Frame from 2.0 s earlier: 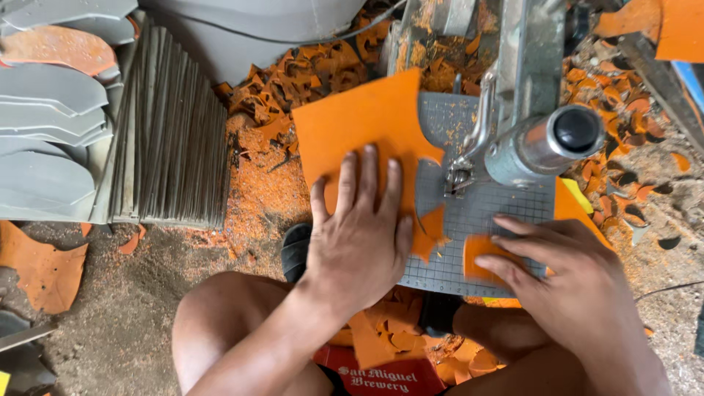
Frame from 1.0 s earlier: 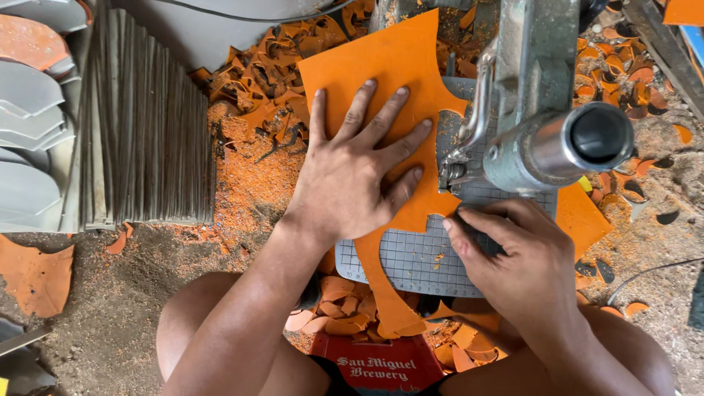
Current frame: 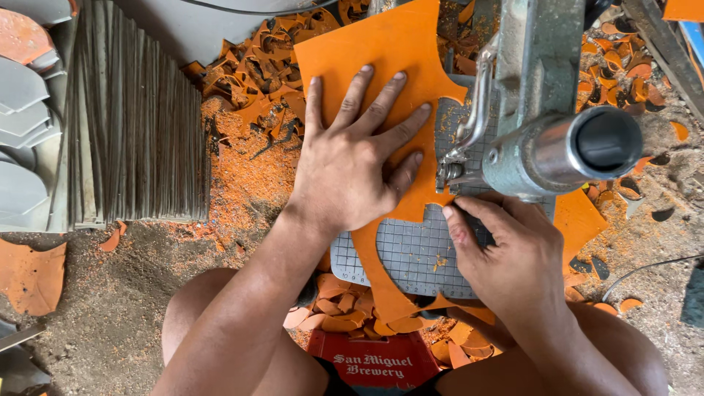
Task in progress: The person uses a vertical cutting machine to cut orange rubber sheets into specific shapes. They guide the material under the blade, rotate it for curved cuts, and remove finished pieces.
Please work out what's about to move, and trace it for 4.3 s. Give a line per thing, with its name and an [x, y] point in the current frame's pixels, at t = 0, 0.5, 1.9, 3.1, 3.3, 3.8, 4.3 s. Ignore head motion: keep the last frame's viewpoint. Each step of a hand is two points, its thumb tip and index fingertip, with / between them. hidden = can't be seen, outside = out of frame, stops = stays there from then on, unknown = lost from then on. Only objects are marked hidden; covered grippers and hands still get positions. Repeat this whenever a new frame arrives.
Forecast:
large orange rubber sheet: [380, 110] [356, 124] [330, 181] [418, 276] [418, 276] [425, 269] [433, 264]
left hand: [414, 159]/[425, 112] [403, 161]/[402, 101] [413, 190]/[383, 134] [392, 339]/[399, 273] [391, 332]/[398, 268] [399, 323]/[410, 272] [404, 319]/[417, 264]
right hand: [449, 213]/[460, 195] [453, 207]/[461, 191] [470, 174]/[480, 165] [454, 226]/[463, 205] [455, 223]/[464, 202] [466, 206]/[475, 192] [459, 280]/[491, 224]

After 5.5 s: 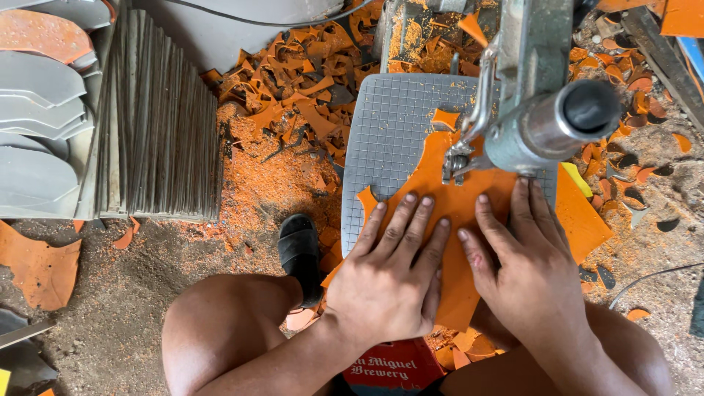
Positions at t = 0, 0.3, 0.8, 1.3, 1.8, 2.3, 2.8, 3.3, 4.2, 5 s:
large orange rubber sheet: [453, 225] [456, 219] [451, 212] [454, 206] [454, 207] [457, 191] [463, 177] [465, 154] [452, 132] [456, 110]
left hand: [433, 274]/[440, 220] [444, 270]/[446, 213] [478, 286]/[480, 262] [513, 283]/[512, 274] [559, 345]/[540, 331] [412, 232]/[406, 182] [421, 233]/[411, 180] [430, 252]/[418, 191] [421, 149]/[425, 99] [423, 126]/[421, 76]
right hand: [464, 238]/[480, 199] [469, 233]/[481, 193] [479, 215]/[484, 182] [491, 183]/[491, 164] [491, 185]/[497, 163] [499, 165]/[498, 160] [502, 128]/[516, 122] [476, 195]/[486, 159] [505, 159]/[500, 132] [488, 132]/[494, 94]

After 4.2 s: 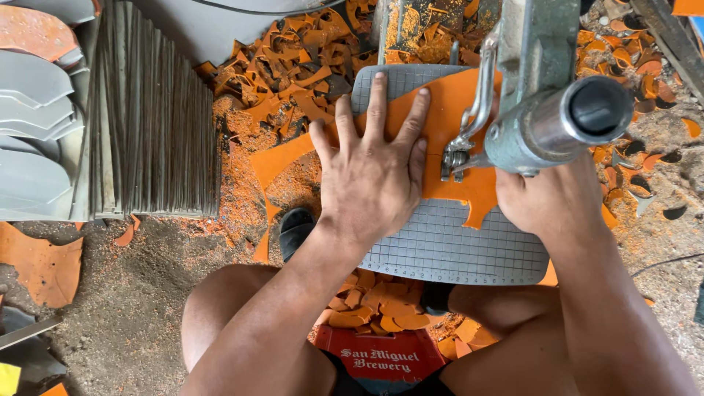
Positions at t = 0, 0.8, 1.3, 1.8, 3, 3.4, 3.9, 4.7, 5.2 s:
large orange rubber sheet: [451, 126] [455, 103] [472, 104] [503, 218] [460, 212] [454, 207] [444, 195] [427, 161] [443, 136]
left hand: [419, 146]/[423, 93] [420, 121]/[418, 68] [417, 168]/[420, 115] [485, 291]/[460, 216] [461, 240]/[415, 190] [448, 221]/[414, 197] [413, 169]/[402, 152] [390, 95]/[383, 72] [414, 123]/[390, 95]
right hand: [507, 154]/[502, 126] [489, 126]/[496, 85] [520, 155]/[545, 97] [507, 267]/[543, 200] [497, 241]/[512, 182] [505, 223]/[492, 204] [463, 241]/[484, 164] [426, 223]/[506, 142] [510, 249]/[516, 198]

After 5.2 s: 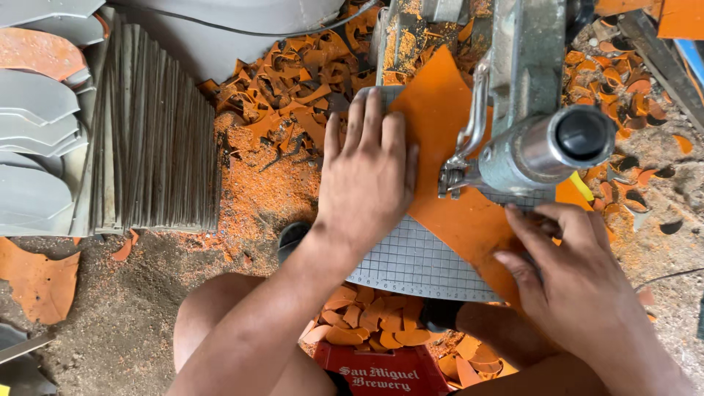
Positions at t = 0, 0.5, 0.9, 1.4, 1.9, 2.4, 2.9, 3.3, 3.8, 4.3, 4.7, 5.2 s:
large orange rubber sheet: [440, 154] [440, 160] [440, 154] [442, 144] [448, 131] [454, 121] [470, 112] [476, 108] [507, 116] [535, 126] [554, 135] [526, 86]
left hand: [411, 142]/[388, 115] [444, 245]/[396, 180] [482, 319]/[415, 216] [469, 304]/[417, 190] [467, 281]/[420, 170] [459, 261]/[422, 151] [449, 237]/[432, 124] [473, 309]/[422, 224] [439, 251]/[420, 181] [427, 213]/[432, 150] [427, 196]/[448, 148] [414, 147]/[429, 101]
right hand: [507, 265]/[512, 214] [485, 283]/[499, 241] [486, 271]/[497, 233] [476, 262]/[489, 220] [475, 246]/[489, 205] [471, 235]/[488, 196] [464, 225]/[483, 186] [459, 216]/[485, 187] [464, 229]/[481, 183] [463, 236]/[498, 191] [452, 229]/[502, 195] [492, 225]/[487, 184]

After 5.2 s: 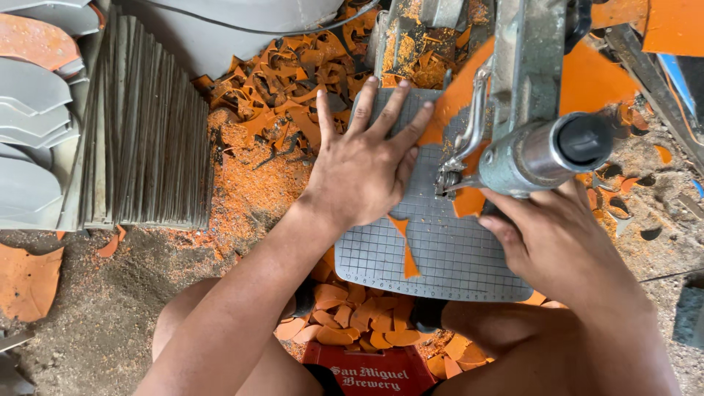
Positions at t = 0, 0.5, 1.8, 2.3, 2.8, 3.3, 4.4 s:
large orange rubber sheet: [523, 93] [430, 125] [425, 115] [427, 96] [430, 80] [426, 55] [364, 165]
left hand: [412, 149]/[429, 105] [410, 271]/[387, 227] [437, 250]/[414, 196] [427, 222]/[414, 169] [419, 203]/[414, 148] [418, 172]/[412, 119] [367, 221]/[293, 133]
right hand: [487, 227]/[483, 187] [485, 231]/[488, 217] [463, 219]/[478, 207] [463, 211]/[477, 204] [463, 203]/[478, 193] [474, 186]/[477, 174] [429, 260]/[439, 228]

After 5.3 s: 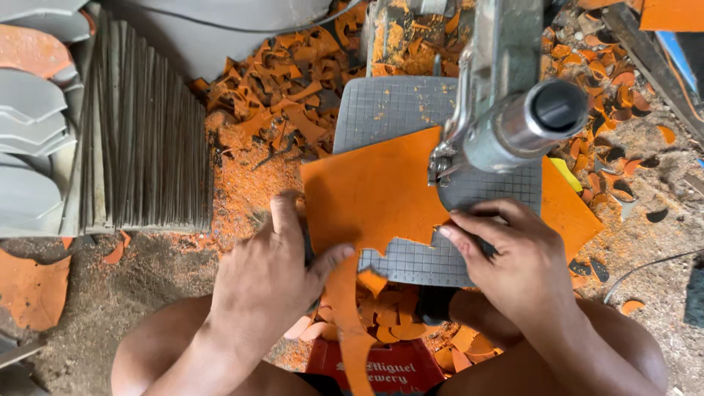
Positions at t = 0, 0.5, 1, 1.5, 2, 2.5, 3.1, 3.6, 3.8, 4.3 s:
large orange rubber sheet: [374, 192] [385, 166] [382, 158] [377, 161] [371, 172] [378, 201] [387, 216] [428, 233] [439, 235] [453, 219]
left hand: [351, 237]/[294, 183] [337, 215]/[370, 179] [339, 208]/[381, 171] [350, 218]/[383, 178] [395, 233]/[390, 183] [434, 245]/[399, 197] [448, 241]/[408, 186] [388, 273]/[383, 184] [386, 271]/[388, 204] [396, 259]/[399, 215]
right hand: [446, 232]/[453, 209] [447, 208]/[459, 186] [447, 204]/[457, 185] [449, 194]/[459, 178] [520, 223]/[526, 212] [427, 330]/[447, 250] [481, 300]/[469, 244] [556, 252]/[522, 233] [530, 258]/[535, 213] [429, 250]/[485, 180]

